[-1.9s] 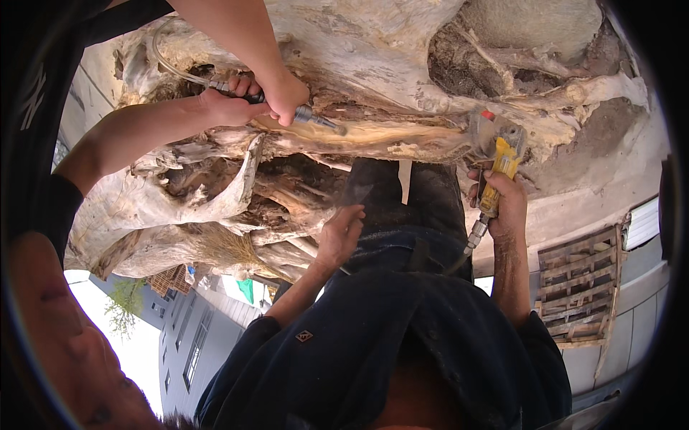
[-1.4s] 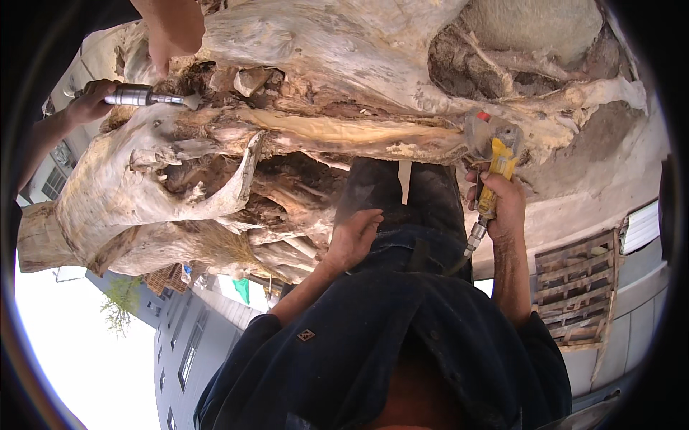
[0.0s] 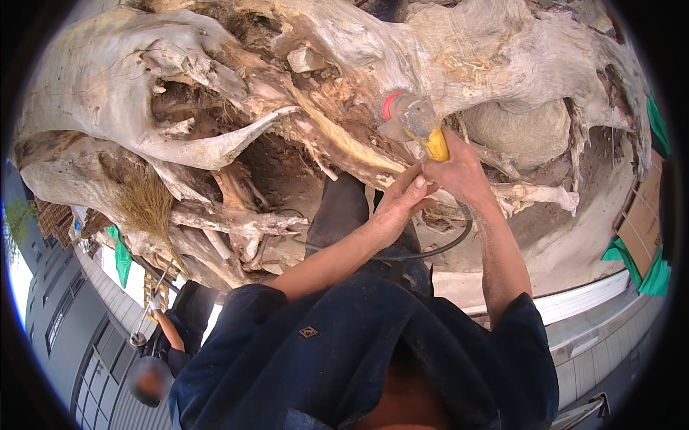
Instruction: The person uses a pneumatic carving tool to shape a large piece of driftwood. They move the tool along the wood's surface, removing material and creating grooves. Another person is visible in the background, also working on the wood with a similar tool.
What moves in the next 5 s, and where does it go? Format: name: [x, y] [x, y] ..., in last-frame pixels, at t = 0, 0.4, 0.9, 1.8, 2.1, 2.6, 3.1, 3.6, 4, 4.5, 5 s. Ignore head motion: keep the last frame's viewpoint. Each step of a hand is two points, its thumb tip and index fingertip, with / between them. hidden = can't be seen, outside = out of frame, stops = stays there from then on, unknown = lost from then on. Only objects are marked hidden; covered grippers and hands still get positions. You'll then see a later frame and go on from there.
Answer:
yellow pneumatic angle grinder: [420, 125] [387, 136] [380, 137] [391, 154] [402, 151] [379, 148] [390, 158] [405, 151] [524, 153] [479, 179] [435, 171]
black air hose: [388, 258] [396, 246] [328, 241] [342, 237] [343, 238] [338, 238] [336, 238] [330, 241] [400, 259] [407, 285] [361, 275]
left hand: [419, 177]/[427, 166] [411, 145]/[416, 142] [399, 136]/[410, 142] [406, 148]/[415, 151] [420, 150]/[428, 151] [398, 141]/[410, 143] [409, 149]/[417, 150] [431, 177]/[430, 166] [389, 221]/[395, 219] [439, 227]/[438, 203] [461, 190]/[465, 176]
right hand: [430, 160]/[435, 144] [404, 156]/[409, 143] [398, 152]/[405, 142] [420, 166]/[418, 153] [428, 166]/[427, 152] [409, 159]/[409, 149] [418, 172]/[420, 161] [423, 173]/[427, 151] [507, 184]/[517, 172] [485, 213]/[494, 195] [453, 193]/[459, 180]

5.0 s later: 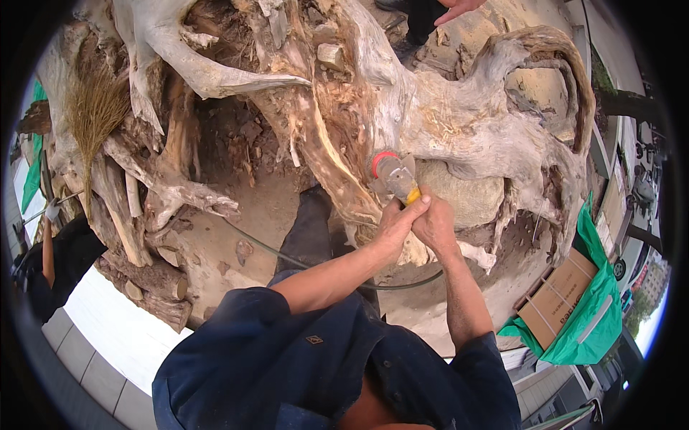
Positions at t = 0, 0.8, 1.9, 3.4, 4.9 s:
yellow pneumatic angle grinder: [399, 181] [406, 186] [364, 166] [347, 148] [343, 132]
black air hose: [296, 261] [337, 256] [326, 228] [316, 214] [312, 195]
left hand: [423, 196]/[419, 196] [430, 198]/[426, 200] [389, 160]/[391, 164] [373, 141]/[368, 143] [367, 128]/[364, 129]
right hand: [409, 203]/[417, 195] [411, 211]/[417, 200] [389, 176]/[393, 173] [370, 160]/[375, 154] [367, 143]/[372, 140]

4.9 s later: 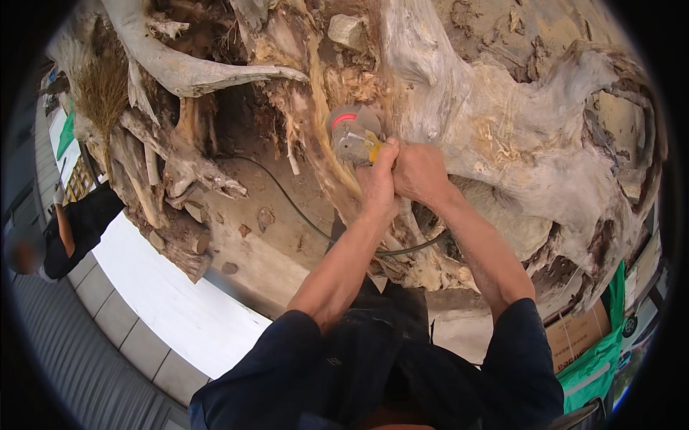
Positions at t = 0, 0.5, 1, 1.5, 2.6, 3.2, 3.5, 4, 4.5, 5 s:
yellow pneumatic angle grinder: [358, 139] [354, 139] [351, 125] [349, 116] [348, 84] [346, 99] [347, 97] [346, 92] [353, 90] [348, 85]
black air hose: [304, 217] [303, 208] [303, 205] [304, 199] [308, 183] [306, 186] [306, 187] [303, 186] [296, 189] [295, 186]
left hand: [389, 141]/[389, 138] [387, 141]/[385, 138] [389, 128]/[381, 122] [385, 119]/[381, 116] [387, 89]/[380, 85] [383, 99]/[380, 97] [384, 97]/[382, 96] [380, 91]/[379, 91] [389, 93]/[390, 95] [385, 88]/[384, 92]
right hand: [388, 159]/[396, 154] [379, 161]/[389, 153] [380, 149]/[390, 149] [374, 142]/[386, 139] [373, 113]/[382, 111] [376, 125]/[387, 127] [374, 123]/[387, 123] [373, 117]/[385, 116] [382, 120]/[393, 120] [374, 113]/[385, 115]

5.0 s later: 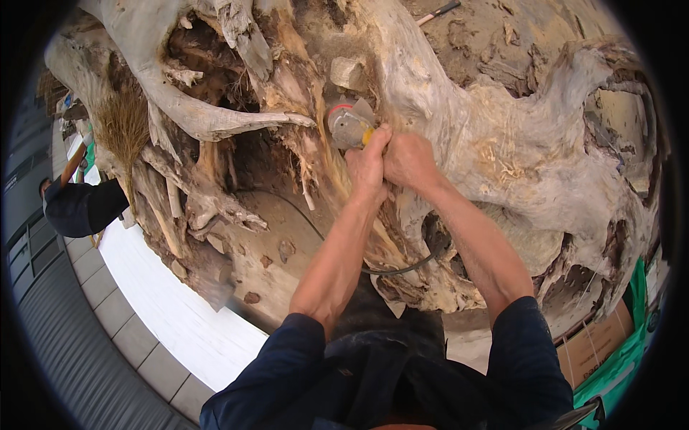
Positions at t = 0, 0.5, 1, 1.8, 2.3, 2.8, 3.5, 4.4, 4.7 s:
black air hose: [310, 223] [310, 222] [309, 210] [312, 206] [310, 204] [309, 203] [305, 204] [307, 215] [308, 219]
left hand: [385, 127]/[385, 130] [383, 130]/[383, 129] [384, 121]/[382, 121] [383, 124]/[377, 122] [381, 120]/[379, 121] [381, 119]/[376, 121] [378, 119]/[375, 118] [378, 132]/[381, 130] [386, 135]/[387, 134]

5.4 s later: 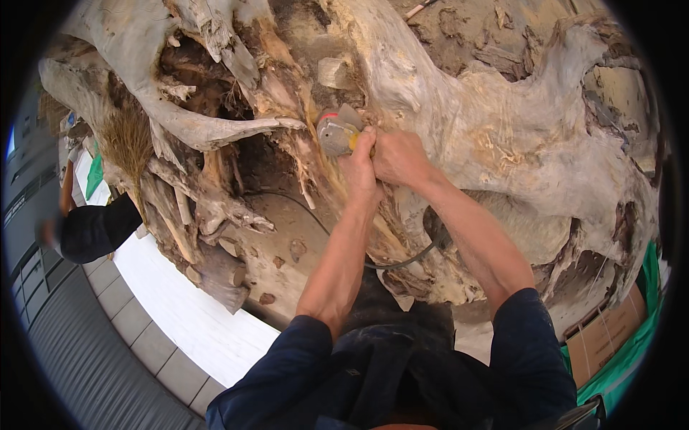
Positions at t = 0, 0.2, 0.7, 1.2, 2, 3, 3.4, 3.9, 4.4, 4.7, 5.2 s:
yellow pneumatic angle grinder: [340, 133] [337, 133] [347, 149] [355, 156] [363, 164] [351, 164] [359, 165] [366, 171] [366, 171] [369, 162] [360, 165]
black air hose: [313, 216] [318, 214] [324, 214] [320, 219] [321, 233] [319, 234] [319, 236] [320, 242] [319, 244] stops
left hand: [367, 130]/[369, 128] [363, 129]/[368, 128] [375, 143]/[381, 141] [382, 155]/[384, 153] [391, 165]/[391, 164] [378, 161]/[388, 158] [381, 167]/[389, 165] [394, 173]/[395, 169] [391, 175]/[400, 166] [393, 166]/[402, 160] [380, 158]/[386, 157]
right hand: [367, 151]/[376, 151] [365, 150]/[374, 151] [377, 163]/[385, 163] [379, 177]/[388, 172] [390, 184]/[395, 176] [382, 177]/[387, 171] [385, 183]/[391, 175] [393, 190]/[400, 181] [393, 190]/[398, 180] [394, 181]/[402, 171] [390, 176]/[397, 167]

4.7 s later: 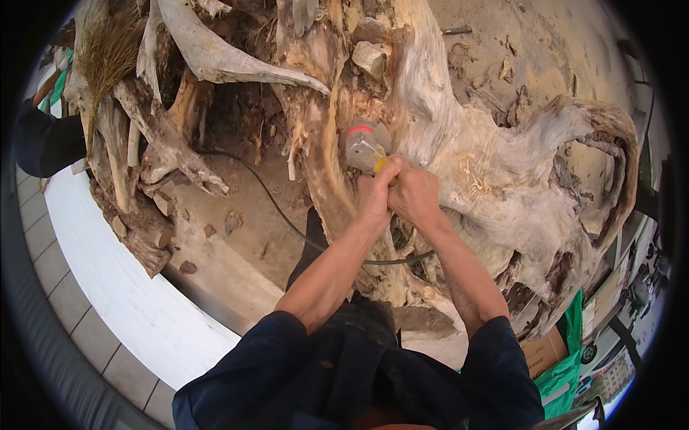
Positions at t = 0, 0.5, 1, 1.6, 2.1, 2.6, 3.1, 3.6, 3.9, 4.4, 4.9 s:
yellow pneumatic angle grinder: [368, 149] [358, 150] [358, 138] [358, 132] [354, 154] [359, 152] [360, 147] [373, 160] [417, 218] [479, 280] [483, 309]
black air hose: [290, 223] [286, 217] [286, 220] [290, 217] [292, 219] [294, 221] [297, 218] [294, 223] [318, 240] [315, 260] [305, 296]
left hand: [395, 160]/[399, 158] [384, 149]/[384, 150] [383, 140]/[385, 143] [385, 138]/[385, 140] [380, 155]/[380, 156] [385, 156]/[385, 159] [389, 152]/[387, 154] [401, 167]/[399, 167] [420, 261]/[412, 239] [366, 330]/[372, 317] [265, 275]/[264, 270]
right hand: [387, 174]/[394, 167] [383, 169]/[390, 163] [382, 160]/[389, 154] [381, 156]/[389, 153] [377, 176]/[385, 170] [382, 174]/[390, 170] [383, 174]/[390, 170] [393, 189]/[401, 182] [416, 247]/[422, 233] [465, 290]/[471, 277] [468, 315]/[474, 306]

